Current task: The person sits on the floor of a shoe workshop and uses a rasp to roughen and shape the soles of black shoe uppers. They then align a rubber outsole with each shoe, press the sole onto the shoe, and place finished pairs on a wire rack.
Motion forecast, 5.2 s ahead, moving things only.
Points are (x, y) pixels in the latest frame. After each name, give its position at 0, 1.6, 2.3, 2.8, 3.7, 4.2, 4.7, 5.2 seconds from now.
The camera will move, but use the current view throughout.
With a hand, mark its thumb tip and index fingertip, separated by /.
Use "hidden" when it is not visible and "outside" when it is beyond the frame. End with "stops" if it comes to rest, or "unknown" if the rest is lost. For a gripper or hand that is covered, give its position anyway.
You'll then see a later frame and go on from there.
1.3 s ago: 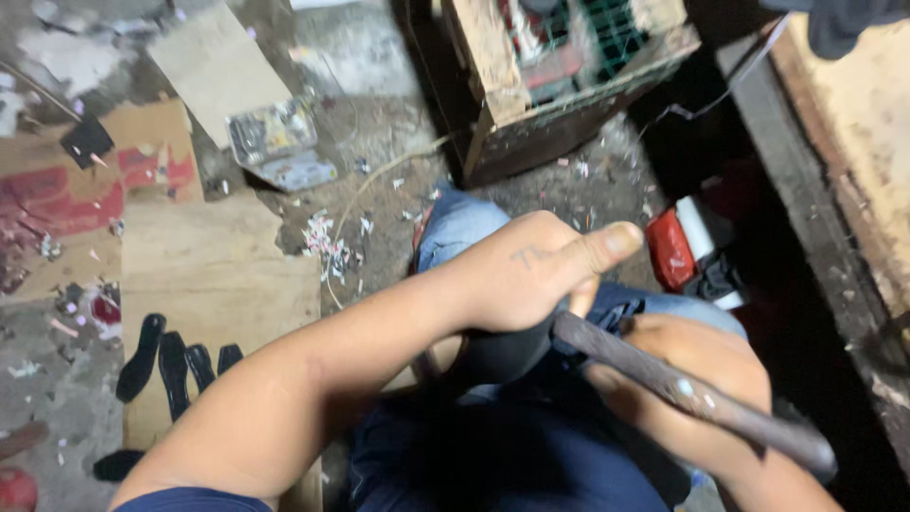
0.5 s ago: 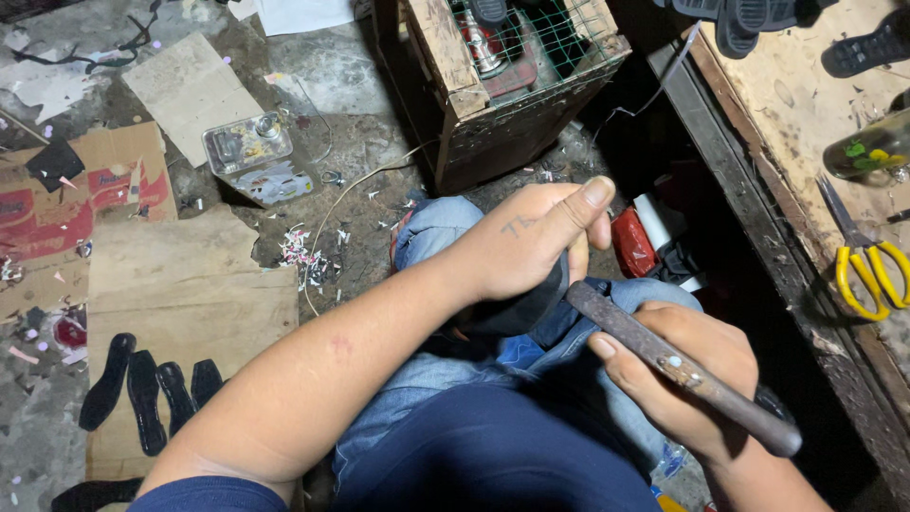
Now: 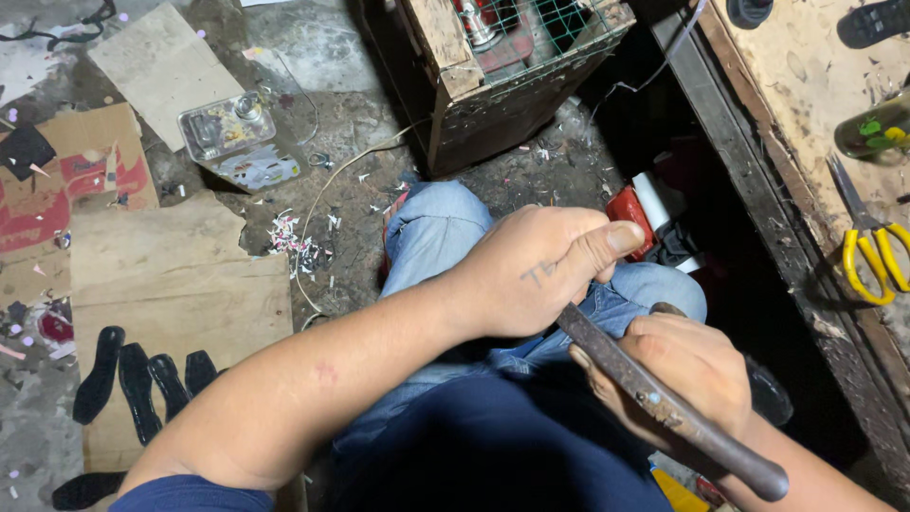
cobbler's hammer with wooden handle: (668, 405) (640, 383) (702, 415) (626, 419) (686, 393) (742, 325) (816, 358) hidden
black strap shoe with ribbed outsole: (512, 338) (530, 321) (518, 311) (559, 309) (552, 303) (556, 290) (568, 294) (544, 277)
left hand: (624, 231)/(592, 283) (470, 61)/(527, 131) (616, 280)/(581, 183) (641, 344)/(694, 296) (620, 346)/(629, 315) (621, 327)/(617, 286) (598, 343)/(641, 260) (570, 314)/(615, 264)
right hand: (580, 357)/(616, 368) (612, 376)/(635, 354) (530, 373)/(510, 323) (608, 455)/(617, 436) (598, 365)/(610, 384) (625, 333)/(635, 349) (702, 357)/(709, 348) (704, 432)/(710, 416)

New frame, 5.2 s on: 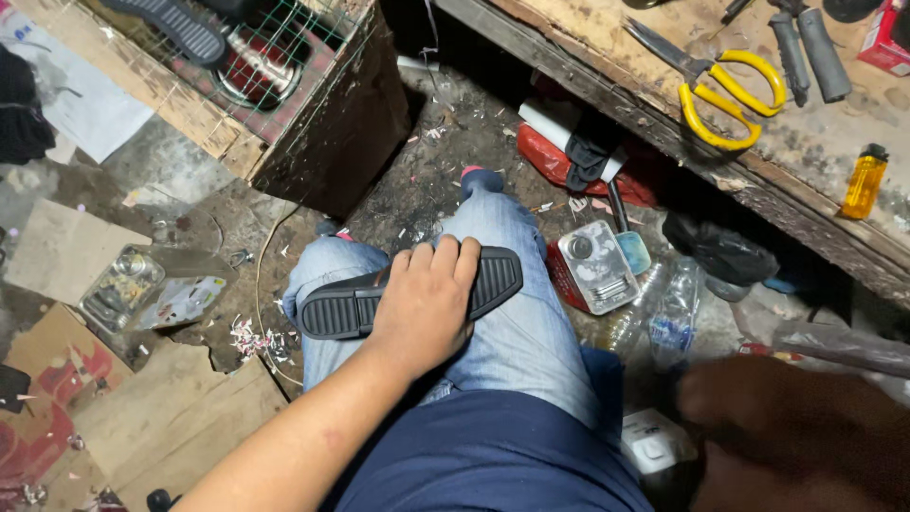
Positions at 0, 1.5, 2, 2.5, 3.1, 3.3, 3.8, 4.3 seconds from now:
cobbler's hammer with wooden handle: hidden hidden (691, 354) (535, 338) (632, 309) (604, 367) (597, 323) (625, 299)
black strap shoe with ribbed outsole: (409, 294) (415, 289) (417, 322) (419, 372) (440, 356) (455, 363) (458, 347) (488, 315)
left hand: (459, 311)/(468, 245) (471, 310)/(478, 246) (482, 350)/(463, 297) (463, 397)/(426, 302) (500, 325)/(516, 260) (527, 345)/(553, 295) (532, 321)/(524, 280) (544, 318)/(531, 276)
right hand: (617, 369)/(624, 345) (611, 366)/(632, 365) (626, 337)/(628, 326) (507, 316)/(506, 297) (585, 289)/(596, 267) (565, 354)/(584, 352) (547, 329)/(557, 330) (566, 317)/(583, 313)

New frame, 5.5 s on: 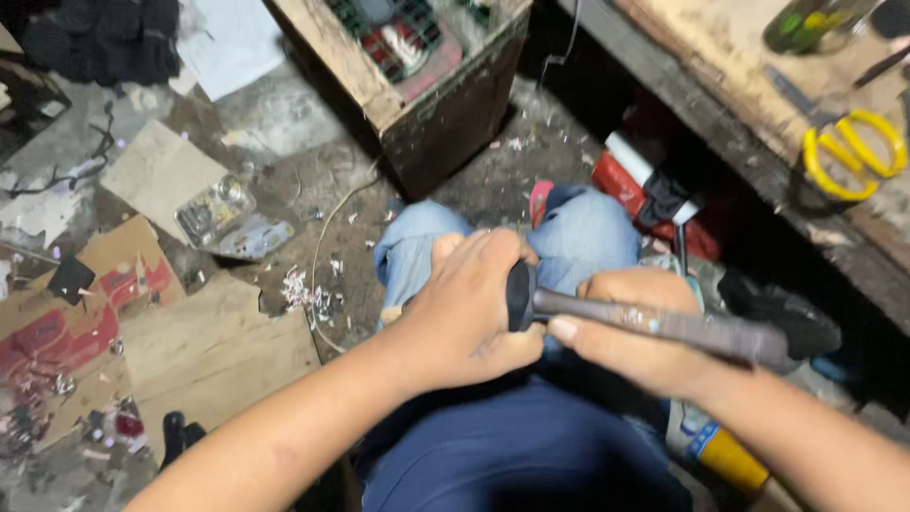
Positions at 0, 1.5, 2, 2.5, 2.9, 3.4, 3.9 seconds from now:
cobbler's hammer with wooden handle: (654, 324) hidden hidden (588, 401) stops
black strap shoe with ribbed outsole: (476, 310) (551, 300) (536, 289) (492, 300) (511, 289) (510, 291) (505, 295)
left hand: (534, 330)/(524, 260) (430, 222)/(475, 194) (507, 270)/(454, 106) (544, 316)/(527, 157) (559, 310)/(527, 156) (557, 316)/(529, 165) (552, 317)/(524, 170)
right hand: (561, 328)/(590, 335) (579, 316)/(601, 264) (579, 353)/(584, 284) (589, 237)/(560, 190) (583, 235)/(557, 194) (584, 244)/(552, 208) (578, 247)/(550, 211)

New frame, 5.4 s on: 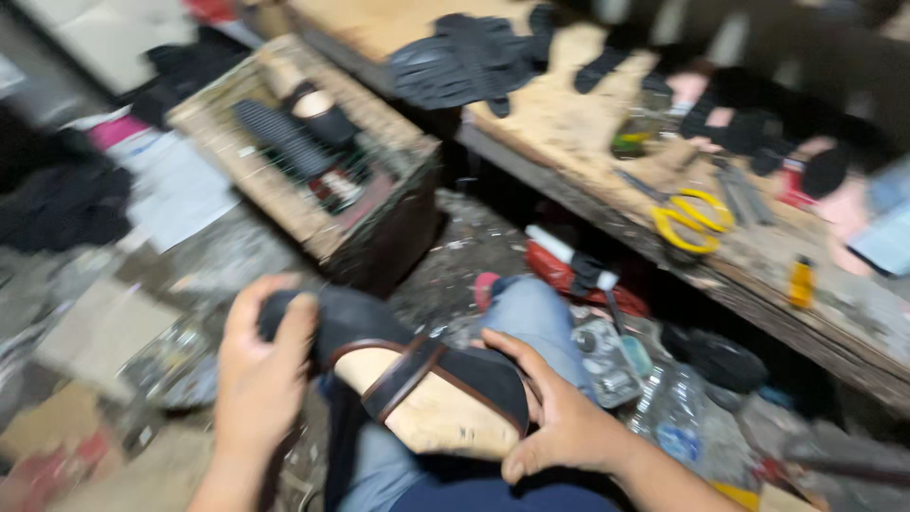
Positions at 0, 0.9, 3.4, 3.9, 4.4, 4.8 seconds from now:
cobbler's hammer with wooden handle: (448, 456) (448, 456) (448, 456) (448, 456) (448, 456) (575, 424)
black strap shoe with ribbed outsole: (405, 377) (485, 354) hidden hidden hidden hidden
left hand: (306, 304)/(296, 290) (402, 342)/(433, 343) (403, 283)/(380, 269) (395, 304)/(377, 290) (401, 313)/(379, 293) (398, 338)/(410, 316)
right hand: (508, 473)/(487, 345) (545, 377)/(548, 309) unknown

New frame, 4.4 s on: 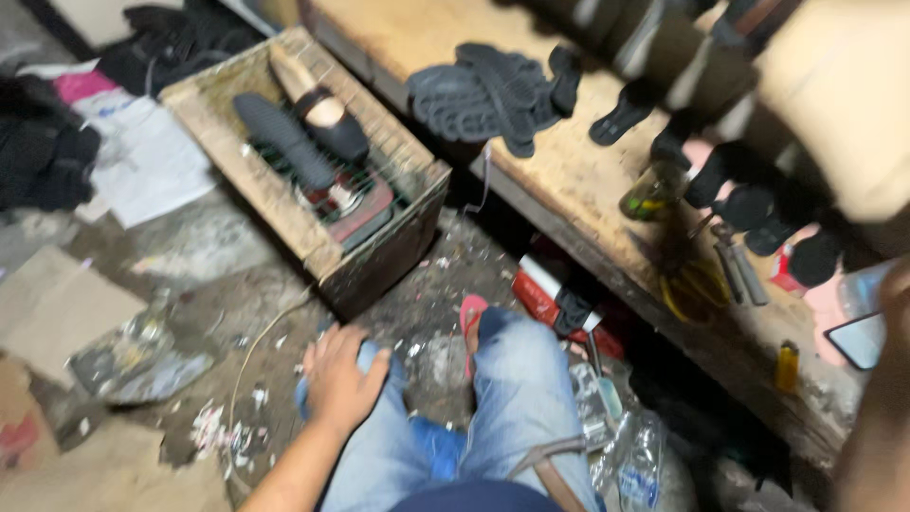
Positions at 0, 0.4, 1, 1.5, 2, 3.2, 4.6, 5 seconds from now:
cobbler's hammer with wooden handle: (547, 472) (574, 471) (574, 293) (567, 200) stops
black shoe upper with pink underside: hidden (407, 412) (365, 400) (343, 333) (464, 326) (303, 323) (285, 289) (291, 292)
black ribbed rubber outsole: (564, 78) (564, 78) (564, 78) (564, 78) (564, 78) (564, 78) (560, 81) (583, 65)
left hand: (392, 348)/(371, 322) (396, 388)/(408, 363) (352, 373)/(368, 334) (326, 323)/(334, 292) (417, 290)/(447, 275) (281, 299)/(312, 279) (241, 270)/(291, 252) (262, 268)/(304, 250)
right hand: (788, 271)/(868, 210) (549, 500)/(560, 442) (562, 321)/(567, 305) (557, 197)/(563, 192) (502, 336)/(469, 348) (326, 134)/(336, 100) (568, 86)/(574, 95) (566, 77)/(568, 72)

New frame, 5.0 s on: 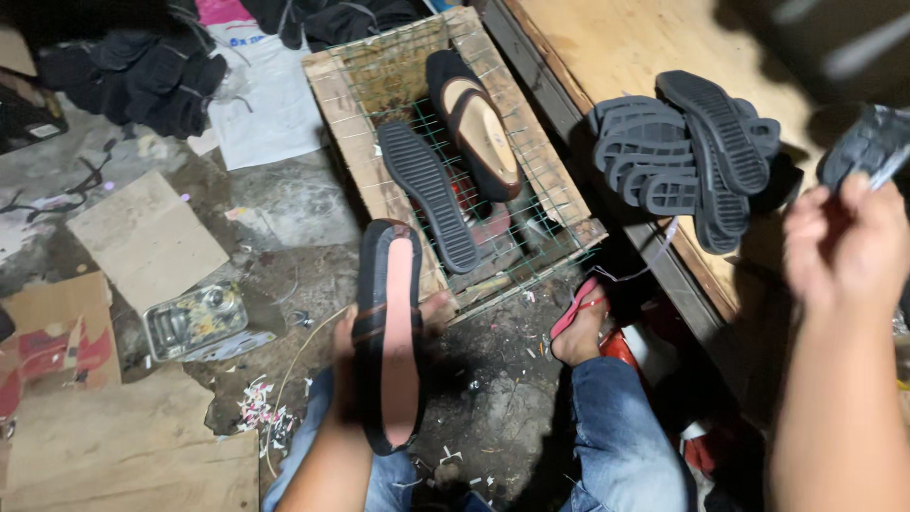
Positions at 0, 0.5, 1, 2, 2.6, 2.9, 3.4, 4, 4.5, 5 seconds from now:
black shoe upper with pink underside: (390, 334) (384, 332) (382, 328) (387, 326) (371, 332) (364, 475) outside outside outside outside
black ribbed rubber outsole: (428, 195) (428, 195) (428, 195) (402, 190) (550, 334) (598, 483) outside outside outside outside
black ribbed rubber outsole: (864, 149) (600, 299) (411, 96) (427, 146) stops
left hand: (366, 298)/(414, 285) (340, 302)/(403, 283) (335, 304)/(403, 280) (339, 303)/(408, 286) (325, 310)/(390, 302) (339, 421)/(401, 416) outside/(214, 510) outside/(284, 473) outside/(329, 502) outside/(322, 495)
right hand: (848, 169)/(853, 161) (616, 325)/(595, 277) (461, 104)/(456, 114) (437, 252)/(477, 215) (552, 409)/(501, 326) outside/(558, 456) outside outside outside outside/(576, 481)

